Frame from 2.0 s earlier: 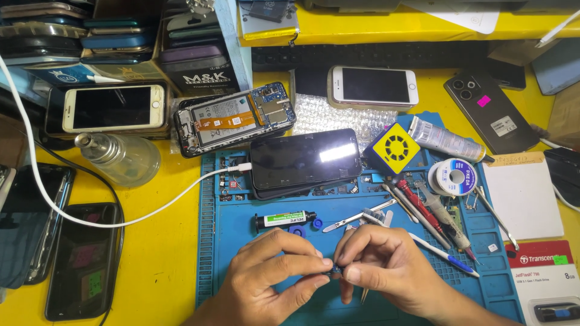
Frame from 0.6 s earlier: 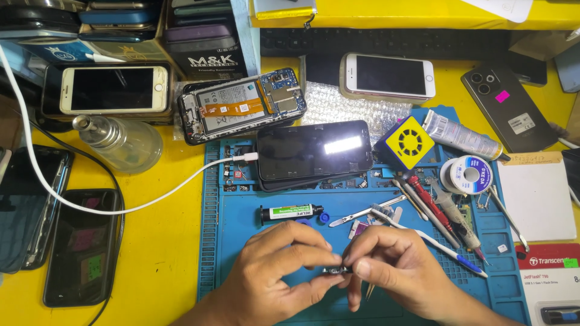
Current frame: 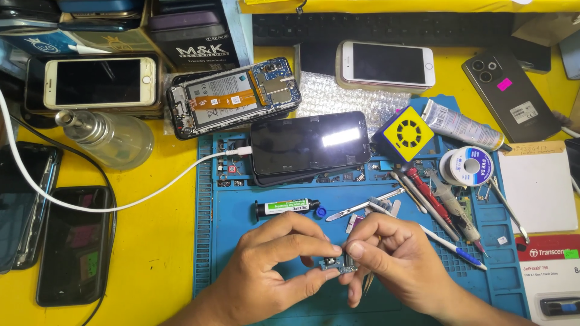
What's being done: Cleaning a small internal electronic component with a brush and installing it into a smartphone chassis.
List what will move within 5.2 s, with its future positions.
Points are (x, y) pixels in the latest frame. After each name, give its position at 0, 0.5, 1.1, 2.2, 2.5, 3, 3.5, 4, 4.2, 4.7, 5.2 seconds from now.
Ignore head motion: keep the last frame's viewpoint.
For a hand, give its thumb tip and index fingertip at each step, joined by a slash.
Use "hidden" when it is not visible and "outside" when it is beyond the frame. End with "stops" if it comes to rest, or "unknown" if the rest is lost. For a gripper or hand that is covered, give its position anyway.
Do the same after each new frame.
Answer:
small blue circuit board: (339, 264) (338, 261) (338, 270) (334, 254) (370, 205) (413, 158) (395, 165) (384, 177) (386, 179) (392, 186) (391, 189)
open smartphone chassis with orange flex cable: (234, 98) (234, 98) (234, 98) (234, 98) (234, 98) (234, 98) (234, 98) (234, 98) (234, 98) (241, 97) (245, 190)
left hand: (331, 269)/(336, 253) (334, 275)/(339, 241) (333, 285)/(333, 266) (321, 265)/(320, 223) (274, 198)/(269, 195) (306, 162)/(297, 157) (335, 222)/(305, 234) (206, 211)/(206, 188) (252, 147)/(242, 92) (247, 139)/(245, 60) (254, 251)/(231, 140)
right hand: (353, 250)/(352, 255) (349, 267)/(352, 253) (347, 281)/(350, 270) (346, 264)/(348, 246) (375, 217)/(383, 203) (418, 172)/(428, 161) (408, 174)/(418, 165) (392, 195)/(399, 181) (394, 194)/(401, 182) (395, 199)/(404, 187) (395, 199)/(405, 189)

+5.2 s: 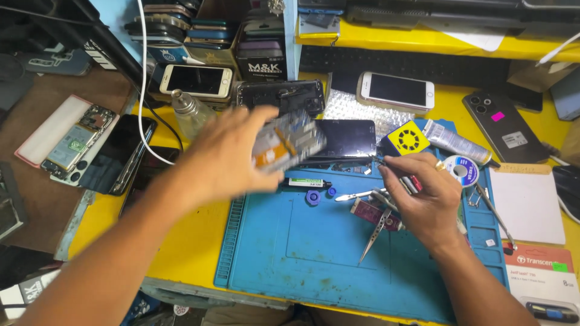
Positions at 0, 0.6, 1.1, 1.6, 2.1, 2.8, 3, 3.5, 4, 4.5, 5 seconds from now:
small blue circuit board: (378, 160) (372, 167) (363, 293) (321, 302) (316, 303) (319, 302) (319, 300) (319, 295) stops
open smartphone chassis with orange flex cable: (276, 147) (301, 247) (313, 248) (308, 245) stops
left hand: (275, 189)/(273, 114) (320, 267)/(287, 214) (342, 260)/(317, 196) (314, 277)/(309, 259) (306, 309)/(305, 291) (311, 303)/(303, 298) (311, 300)/(302, 296) (309, 292)/(304, 291) (310, 292)/(303, 294) (310, 292)/(298, 298) (312, 293)/(299, 297)
right hand: (381, 169)/(387, 160) (375, 176)/(380, 168) (369, 303)/(374, 291) (328, 316)/(326, 307) (325, 318)/(321, 309) (324, 325)/(324, 308) (324, 325)/(324, 308) (326, 313)/(327, 300) (322, 312)/(326, 298) stops

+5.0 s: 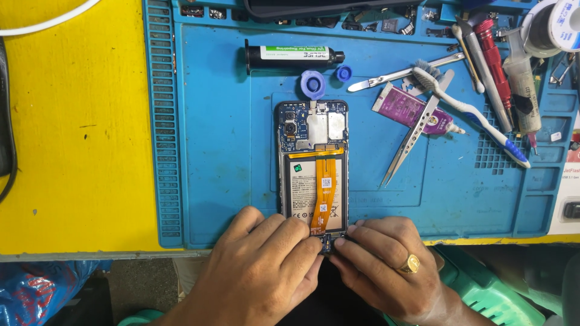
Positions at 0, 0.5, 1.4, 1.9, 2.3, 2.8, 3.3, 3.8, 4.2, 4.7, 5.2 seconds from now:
small blue circuit board: (330, 242) (330, 242) (328, 243) (318, 243) (313, 243) (314, 241) (314, 240) (316, 243) (331, 265) (400, 262) (401, 265)
open smartphone chassis with orange flex cable: (313, 176) (312, 175) (313, 177) (312, 177) (311, 175) (309, 173) (309, 173) (308, 173) (315, 190) (359, 197) (368, 194)
left hand: (321, 245)/(303, 255) (318, 244)/(301, 260) (315, 243)/(306, 253) (298, 253)/(294, 249) (294, 248)/(270, 258) (296, 239)/(271, 256) (299, 241)/(272, 255) (295, 250)/(281, 254) (295, 289)/(304, 278) (366, 285)/(391, 275) (381, 299)/(389, 275)
right hand: (334, 257)/(341, 241) (337, 257)/(341, 242) (337, 259)/(339, 249) (347, 261)/(324, 252) (336, 252)/(313, 247) (330, 246)/(313, 244) (330, 246)/(311, 244) (334, 259)/(334, 251) (349, 276)/(354, 262) (408, 272)/(424, 251) (406, 275)/(417, 254)

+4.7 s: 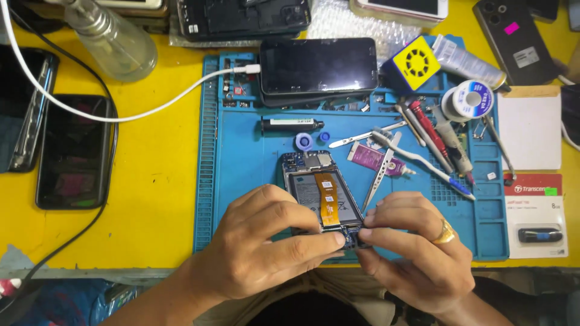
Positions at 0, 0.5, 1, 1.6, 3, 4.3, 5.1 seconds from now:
small blue circuit board: (350, 238) (355, 246) (371, 252) (365, 188) (347, 178) (333, 197) (329, 204)
open smartphone chassis with orange flex cable: (321, 197) (327, 200) (333, 206) (294, 132) (302, 128) (321, 140) (324, 143)
left hand: (329, 249)/(340, 239) (339, 259)/(345, 247) (364, 271)/(366, 257) (241, 133)/(312, 57) (282, 112)/(323, 86) (274, 117)/(342, 116) (269, 122)/(341, 123)
right hand: (359, 249)/(366, 235) (364, 260)/(369, 244) (378, 265)/(383, 248) (372, 183)/(396, 174) (363, 180)/(355, 152) (378, 175)/(369, 162) (364, 176)/(370, 154)

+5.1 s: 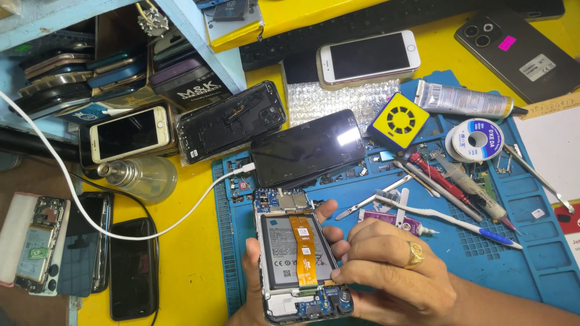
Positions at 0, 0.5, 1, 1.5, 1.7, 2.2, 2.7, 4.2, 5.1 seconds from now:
small blue circuit board: (322, 306) (323, 307) outside (326, 276) (326, 256) (326, 206) (325, 206) (323, 253) (310, 230)
open smartphone chassis with orange flex cable: (299, 253) (299, 254) (290, 261) (286, 264) (281, 265) (272, 269) (318, 245) (323, 257) (315, 246)
left hand: (247, 244)/(328, 206) (247, 247)/(328, 206) (255, 273)/(334, 203) (258, 292)/(330, 205) (255, 299)/(328, 205) (317, 305)/(243, 242) (261, 230)/(289, 208) (300, 272)/(310, 246) (296, 250)/(307, 231)
right hand: (331, 295)/(335, 268) (333, 297)/(335, 272) (347, 321)/(334, 306) (341, 317)/(334, 317) (337, 319)/(331, 319) (335, 264)/(313, 240) (343, 244)/(332, 217) (321, 268)/(329, 249) (378, 212)/(368, 177)

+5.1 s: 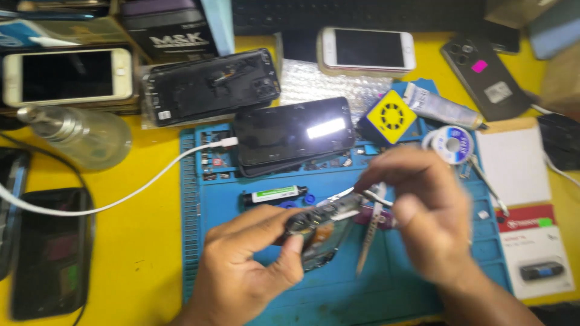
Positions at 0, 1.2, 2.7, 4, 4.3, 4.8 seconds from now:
small blue circuit board: (317, 216) (282, 194) hidden (320, 234) (314, 225) (310, 218)
open smartphone chassis with orange flex cable: (322, 234) (286, 249) (280, 258) (326, 262) (318, 243) (317, 232)
white and blue toothbrush: (385, 201) (383, 203) (191, 178) (452, 304) (392, 240) (375, 234)
left hand: (302, 236)/(313, 217) (271, 211)/(236, 237) (270, 213)/(249, 228) (307, 260)/(318, 235) (303, 247)/(315, 223) (300, 239)/(308, 213)
right hand: (401, 201)/(379, 167) (381, 200)/(368, 185) (185, 186)/(178, 157) (431, 299)/(426, 279) (383, 236)/(367, 227) (367, 226)/(356, 222)

